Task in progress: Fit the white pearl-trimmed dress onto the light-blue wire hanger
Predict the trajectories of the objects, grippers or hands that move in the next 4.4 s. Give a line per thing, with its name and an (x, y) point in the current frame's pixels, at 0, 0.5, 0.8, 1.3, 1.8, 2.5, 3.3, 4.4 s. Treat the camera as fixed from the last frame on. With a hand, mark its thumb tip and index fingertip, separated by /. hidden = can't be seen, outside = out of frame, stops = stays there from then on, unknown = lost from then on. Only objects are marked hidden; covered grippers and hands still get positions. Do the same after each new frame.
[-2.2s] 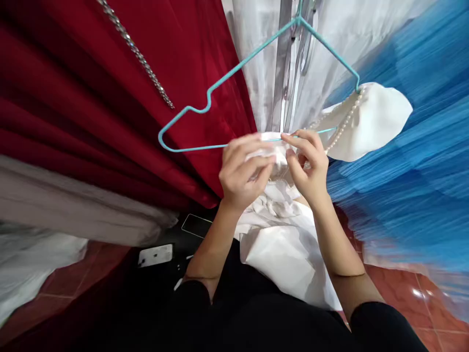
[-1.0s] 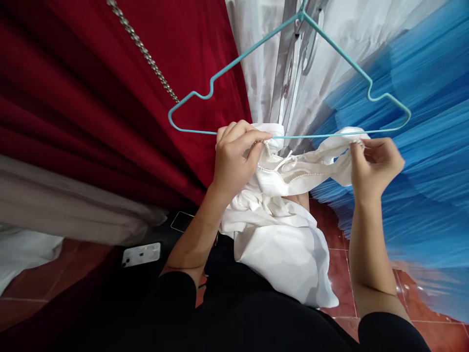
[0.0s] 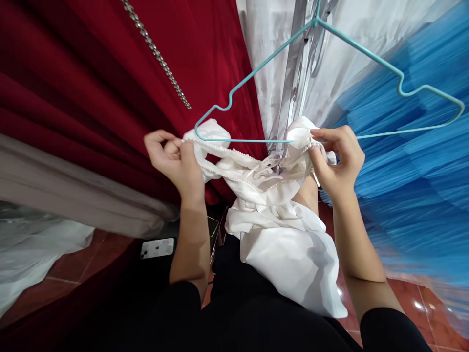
light-blue wire hanger: (311, 86) (312, 85) (313, 85) (309, 85) (305, 84) (306, 85) (307, 83) (294, 87)
white pearl-trimmed dress: (275, 215) (278, 212) (282, 210) (283, 211) (286, 206) (283, 205) (281, 204) (290, 209)
left hand: (185, 131)/(178, 141) (258, 106)/(237, 85) (290, 145)/(301, 145) (283, 144)/(300, 145) (281, 145)/(300, 144) (253, 139)/(266, 133) (177, 100)/(177, 81) (272, 147)/(284, 143)
right hand: (313, 146)/(310, 135) (318, 145)/(319, 142) (317, 147)/(320, 144) (384, 147)/(386, 151) (413, 90)/(410, 89) (305, 145)/(297, 136) (305, 143)/(298, 139) (381, 106)/(380, 92)

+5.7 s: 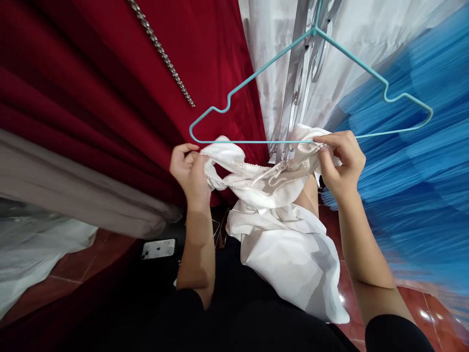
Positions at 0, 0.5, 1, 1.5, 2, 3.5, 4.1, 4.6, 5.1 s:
light-blue wire hanger: (309, 90) (309, 89) (307, 90) (297, 92) (302, 91) (294, 90) (290, 89) (306, 90) (306, 87)
white pearl-trimmed dress: (277, 217) (277, 214) (283, 215) (283, 211) (283, 210) (282, 218) (282, 214) (286, 216) (281, 220)
left hand: (205, 154)/(197, 149) (231, 89)/(211, 86) (282, 146)/(299, 145) (272, 148)/(292, 147) (268, 142)/(286, 138) (273, 145)/(282, 143) (266, 143)/(275, 144) (276, 146)/(290, 145) (239, 165)/(242, 157)
right hand: (322, 148)/(313, 141) (322, 148)/(313, 143) (341, 157)/(339, 143) (419, 93)/(441, 77) (297, 156)/(295, 142) (350, 135)/(372, 106) (411, 104)/(413, 100) (324, 162)/(321, 157) (309, 148)/(302, 140)

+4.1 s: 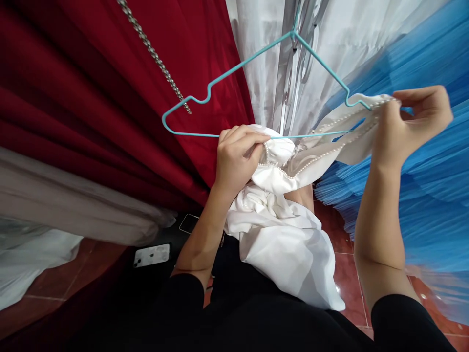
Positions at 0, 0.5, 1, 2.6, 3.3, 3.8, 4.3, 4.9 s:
light-blue wire hanger: (282, 90) (297, 91) (297, 88) (293, 93) (296, 89) (293, 91) (290, 90) (284, 90)
left hand: (260, 142)/(269, 143) (270, 145)/(284, 143) (235, 165)/(237, 157) (276, 150)/(294, 148) (251, 133)/(261, 124) (177, 124)/(176, 120) (267, 152)/(276, 150) (261, 145)/(270, 143)
right hand: (390, 103)/(392, 100) (316, 158)/(313, 154) (302, 146)/(295, 139) (405, 95)/(416, 69) (288, 153)/(282, 139) (292, 151)/(281, 139) (287, 152)/(279, 138) (384, 102)/(378, 92)

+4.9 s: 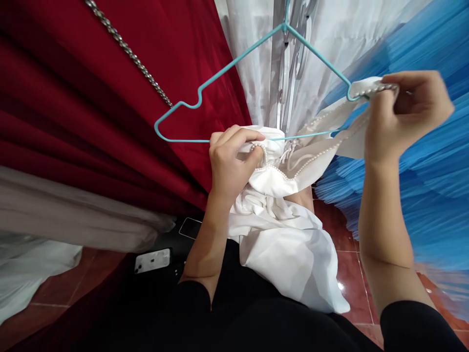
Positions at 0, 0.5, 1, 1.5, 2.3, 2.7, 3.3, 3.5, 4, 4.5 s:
light-blue wire hanger: (276, 86) (277, 84) (295, 84) (293, 88) (290, 88) (283, 87) (289, 87) (287, 87) (283, 89) (279, 86)
white pearl-trimmed dress: (280, 210) (279, 210) (275, 213) (272, 216) (275, 211) (275, 211) (274, 211) (270, 209) (275, 209) (280, 214)
left hand: (255, 146)/(264, 143) (257, 144)/(268, 141) (244, 170)/(249, 168) (178, 102)/(165, 110) (272, 146)/(284, 146) (268, 144)/(280, 145) (258, 140)/(274, 136) (217, 127)/(218, 106) (171, 142)/(158, 135) (259, 149)/(268, 131)
right hand: (384, 95)/(378, 85) (323, 153)/(319, 150) (304, 145)/(292, 136) (308, 146)/(296, 140) (403, 132)/(450, 122) (391, 85)/(407, 66) (284, 154)/(281, 137) (291, 150)/(281, 140) (285, 146)/(278, 139) (284, 150)/(274, 134)

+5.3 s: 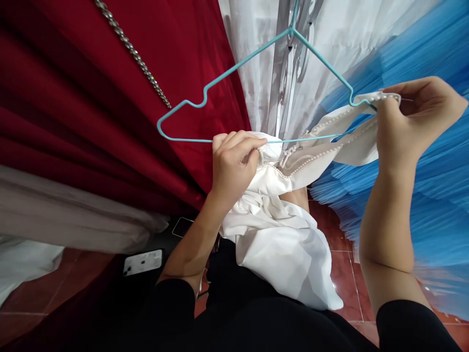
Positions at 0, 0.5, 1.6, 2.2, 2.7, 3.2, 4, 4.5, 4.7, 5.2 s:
light-blue wire hanger: (280, 90) (288, 88) (299, 89) (293, 85) (286, 90) (291, 87) (290, 90) (285, 90) (288, 91) (279, 91)
left hand: (254, 147)/(267, 146) (261, 146)/(275, 140) (211, 96)/(181, 84) (278, 140)/(284, 145) (272, 144)/(278, 149) (276, 140)/(281, 145) (157, 84)/(161, 87) (260, 169)/(260, 169) (263, 148)/(271, 142) (253, 145)/(263, 147)
right hand: (389, 96)/(383, 89) (314, 162)/(304, 157) (303, 148)/(294, 141) (325, 148)/(324, 140) (416, 107)/(425, 104) (323, 126)/(320, 118) (284, 143)/(282, 142) (282, 142)/(280, 142) (284, 151)/(280, 141) (337, 115)/(347, 86)

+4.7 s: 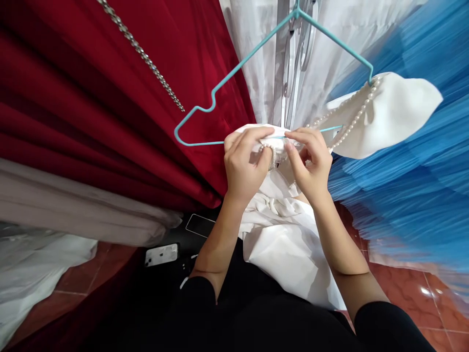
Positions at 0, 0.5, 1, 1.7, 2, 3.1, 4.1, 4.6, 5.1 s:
light-blue wire hanger: (289, 82) (280, 83) (276, 80) (295, 82) (298, 82) (300, 80) (281, 80) (284, 79) (292, 79)
left hand: (265, 145)/(274, 138) (256, 143)/(266, 144) (247, 140)/(259, 142) (263, 144)/(274, 144) (235, 157)/(233, 155) (283, 142)/(297, 138) (264, 140)/(283, 138) (268, 141)/(285, 136) (215, 114)/(206, 83)
right hand: (288, 147)/(284, 137) (346, 106)/(357, 71) (385, 101)/(382, 99) (309, 148)/(301, 133) (312, 141)/(302, 133) (311, 143)/(303, 136) (410, 91)/(423, 87) (285, 152)/(283, 135) (294, 150)/(284, 135)

